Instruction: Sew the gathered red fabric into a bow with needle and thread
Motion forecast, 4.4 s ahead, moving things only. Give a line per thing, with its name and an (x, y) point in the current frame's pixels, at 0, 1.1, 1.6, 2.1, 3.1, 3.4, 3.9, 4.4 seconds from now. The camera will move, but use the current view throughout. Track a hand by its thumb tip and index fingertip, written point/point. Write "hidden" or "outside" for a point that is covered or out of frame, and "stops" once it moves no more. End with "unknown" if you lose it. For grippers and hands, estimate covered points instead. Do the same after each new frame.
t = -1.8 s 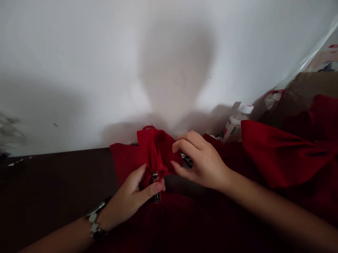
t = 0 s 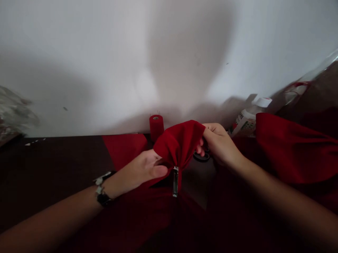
gathered red fabric bow with metal clip: (177, 156) (163, 162) (160, 163) (166, 163) (167, 154) (170, 159) (175, 155) (163, 148)
left hand: (171, 162)/(171, 165) (152, 145)/(155, 158) (151, 140)/(156, 151) (149, 149)/(161, 151) (170, 174)/(163, 148) (171, 175)/(159, 150) (179, 185)/(177, 155) (171, 165)/(165, 147)
right hand: (191, 130)/(199, 145) (175, 170)/(173, 176) (171, 181)/(175, 187) (173, 168)/(168, 161) (174, 170)/(172, 165) (174, 174)/(169, 155) (176, 151)/(175, 151) (174, 153)/(172, 153)

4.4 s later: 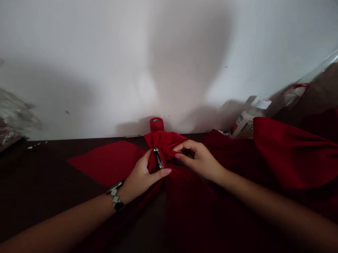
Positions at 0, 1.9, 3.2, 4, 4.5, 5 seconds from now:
gathered red fabric bow with metal clip: (164, 151) (171, 162) (164, 165) stops
left hand: (171, 168)/(165, 150) (172, 178)/(162, 179) (164, 180)/(163, 163) stops
right hand: (174, 156)/(172, 155) (173, 176)/(175, 177) (166, 130)/(163, 132) (163, 131)/(164, 134) (163, 130)/(162, 132) (167, 116)/(167, 118)

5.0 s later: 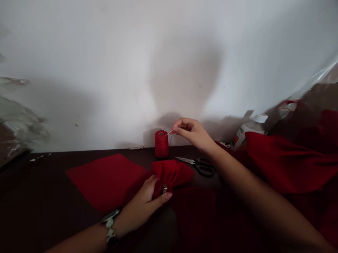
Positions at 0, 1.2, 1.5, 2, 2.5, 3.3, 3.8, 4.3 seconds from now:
sewing needle with red thread: (168, 134) (177, 176) (179, 188) (175, 195) (175, 197) (178, 193) (180, 190) (180, 190)
left hand: (170, 193)/(166, 175) (173, 190)/(169, 175) (174, 195)/(167, 187) (171, 194)/(171, 180) (165, 186)/(164, 176) (157, 181)/(160, 167) (165, 188)/(170, 177) (166, 186)/(169, 176)
right hand: (174, 130)/(174, 132) (212, 153)/(214, 155) (182, 187)/(185, 188) (182, 195)/(184, 198) (184, 201)/(178, 199) (180, 206)/(182, 209) (179, 193)/(182, 196) (181, 193)/(184, 196)

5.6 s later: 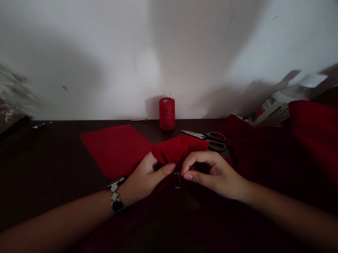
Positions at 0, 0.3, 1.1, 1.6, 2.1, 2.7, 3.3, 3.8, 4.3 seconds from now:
gathered red fabric bow with metal clip: (176, 155) (177, 155) (177, 156) (178, 161) (170, 146) (175, 159) (178, 162) (179, 163) hidden
sewing needle with red thread: (181, 172) (184, 170) (188, 161) (189, 154) (194, 150) (193, 163) (192, 173) (194, 175) (194, 175)
left hand: (177, 163)/(179, 157) (177, 164)/(180, 157) (187, 177)/(182, 169) (191, 186)/(190, 155) (176, 161)/(176, 159) (183, 180)/(186, 160) (186, 187)/(189, 173) (189, 188)/(192, 173) unknown
right hand: (182, 176)/(184, 179) (184, 174)/(187, 176) (189, 168)/(191, 167) (189, 164)/(191, 163) (205, 156)/(205, 161) (193, 158)/(192, 168) (188, 164)/(199, 176) (188, 166)/(198, 177) (196, 166)/(201, 179)

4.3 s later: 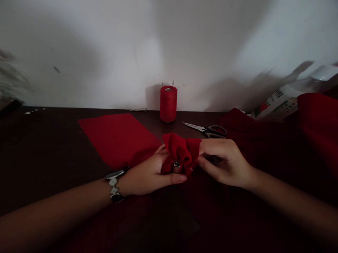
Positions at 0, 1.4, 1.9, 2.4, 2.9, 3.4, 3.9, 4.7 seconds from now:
gathered red fabric bow with metal clip: hidden (179, 154) (179, 153) (181, 157) (181, 160) stops

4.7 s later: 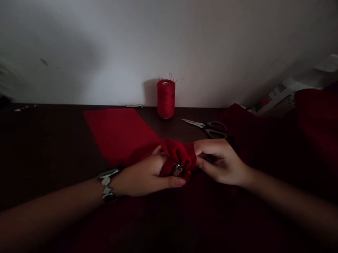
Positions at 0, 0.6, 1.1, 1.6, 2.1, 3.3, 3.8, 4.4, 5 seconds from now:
gathered red fabric bow with metal clip: (178, 158) (177, 155) (176, 154) (176, 153) (169, 142) (170, 150) (172, 153) (178, 151) (169, 147)
sewing needle with red thread: hidden (193, 163) (190, 159) (173, 160) (160, 149) hidden hidden hidden (182, 159)
left hand: (187, 183)/(186, 171) (187, 177)/(190, 158) (186, 175)/(188, 153) (185, 172)/(188, 158) (179, 158)/(182, 142) (180, 168)/(185, 157) (184, 178)/(185, 165) (184, 174)/(182, 145) (179, 170)/(179, 148)
right hand: (192, 159)/(198, 169) (193, 159)/(195, 170) (192, 153)/(193, 160) (192, 155)/(195, 163) (187, 163)/(175, 150) (181, 172)/(175, 168) (188, 174)/(186, 185) unknown

